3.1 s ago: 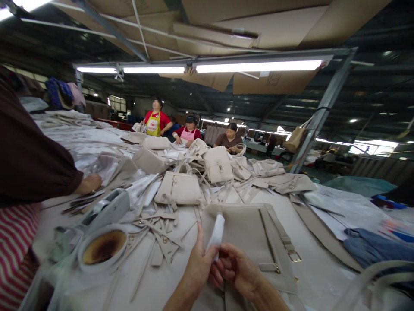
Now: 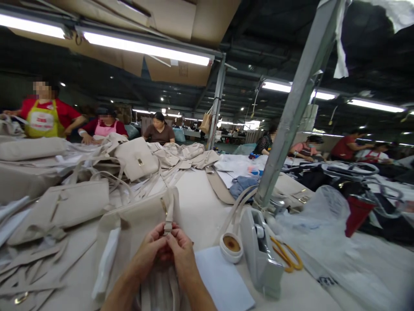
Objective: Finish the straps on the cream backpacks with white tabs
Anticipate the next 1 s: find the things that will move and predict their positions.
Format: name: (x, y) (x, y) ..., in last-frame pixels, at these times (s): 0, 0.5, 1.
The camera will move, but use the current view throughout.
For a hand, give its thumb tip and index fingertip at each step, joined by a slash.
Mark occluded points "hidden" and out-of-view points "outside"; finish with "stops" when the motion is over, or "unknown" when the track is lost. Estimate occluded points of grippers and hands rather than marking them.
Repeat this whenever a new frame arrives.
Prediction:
left hand: (174, 236)/(177, 225) (166, 224)/(172, 226) (164, 224)/(167, 225)
right hand: (168, 232)/(164, 230) (163, 243)/(163, 240) (161, 245)/(163, 239)

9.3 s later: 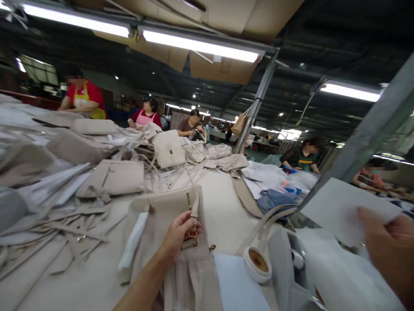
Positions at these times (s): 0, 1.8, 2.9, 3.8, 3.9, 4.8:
white wrapping sheet: (346, 212) (195, 225) (190, 216) (194, 225) (193, 226) (191, 213)
left hand: (197, 218)/(196, 216) (195, 208)/(195, 215) (197, 223)/(197, 218) (197, 210)/(195, 210) (196, 209)/(196, 210) unknown
right hand: (355, 209)/(355, 211) (195, 212)/(192, 208) unknown

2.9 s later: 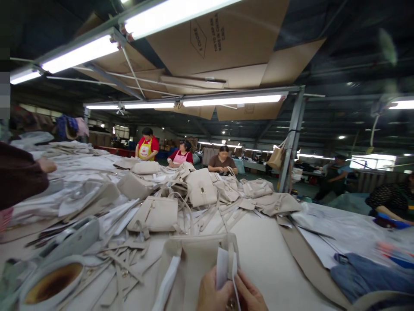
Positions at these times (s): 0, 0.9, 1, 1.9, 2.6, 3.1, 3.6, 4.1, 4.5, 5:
cream backpack strap with buckle: (230, 270) (235, 287) (235, 285) (229, 271) (228, 285) (220, 279) (223, 282) (223, 279) (223, 277) (220, 276)
white wrapping sheet: (226, 271) (231, 287) (230, 287) (227, 269) (228, 289) (219, 282) (222, 285) (223, 283) (223, 281) (220, 280)
left hand: (234, 285)/(235, 277) (234, 266)/(231, 265) (233, 264)/(232, 265) unknown

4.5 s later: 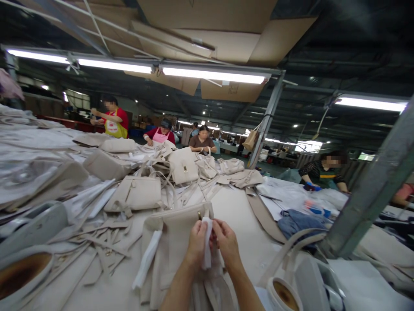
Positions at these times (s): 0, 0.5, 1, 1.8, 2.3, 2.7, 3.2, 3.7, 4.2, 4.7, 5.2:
piece of clear tape: hidden hidden hidden hidden hidden hidden outside outside (235, 258) (210, 228) (210, 233)
left hand: (208, 219)/(208, 228) (205, 219)/(208, 228) (206, 219)/(210, 228) (215, 231)/(213, 237) (212, 231)/(212, 237) (211, 232)/(210, 238) (211, 232)/(210, 237) (211, 233)/(210, 237) (211, 231)/(208, 240) (211, 233)/(208, 229) (210, 227)/(207, 223)
right hand: (214, 221)/(211, 224) (207, 220)/(209, 232) (204, 228)/(207, 235) (213, 222)/(210, 228) (328, 281)/(323, 289) outside outside outside (238, 257)/(244, 267) (212, 229)/(218, 234) (211, 232)/(215, 240)

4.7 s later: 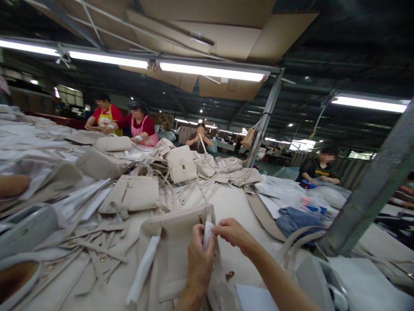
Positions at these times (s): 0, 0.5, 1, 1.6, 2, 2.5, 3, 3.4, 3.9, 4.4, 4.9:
cream backpack strap with buckle: (208, 236) (210, 248) (210, 251) (208, 242) (210, 238) (212, 235) (211, 236) (212, 234) (209, 244) (216, 247) (206, 247)
white wrapping sheet: (208, 238) (210, 251) (210, 254) (208, 240) (210, 237) (212, 234) (211, 236) (212, 234) (209, 247) (216, 250) (206, 250)
left hand: (213, 235)/(209, 231) (213, 228)/(208, 223) (213, 231)/(209, 225) (211, 238)/(210, 226) (212, 241)/(213, 227) (215, 238)/(218, 226) (213, 239)/(204, 218) (215, 238)/(217, 226) (212, 231)/(198, 217) (218, 242)/(220, 243) (215, 253)/(215, 241)
right hand: (214, 230)/(220, 235) (214, 234)/(217, 242) (208, 234)/(214, 240) (211, 239)/(212, 238) (207, 238)/(207, 235) (213, 222)/(210, 231) (211, 219)/(211, 229) (208, 218)/(207, 223) (210, 227)/(205, 222) (221, 249)/(214, 242) (201, 259)/(204, 255)

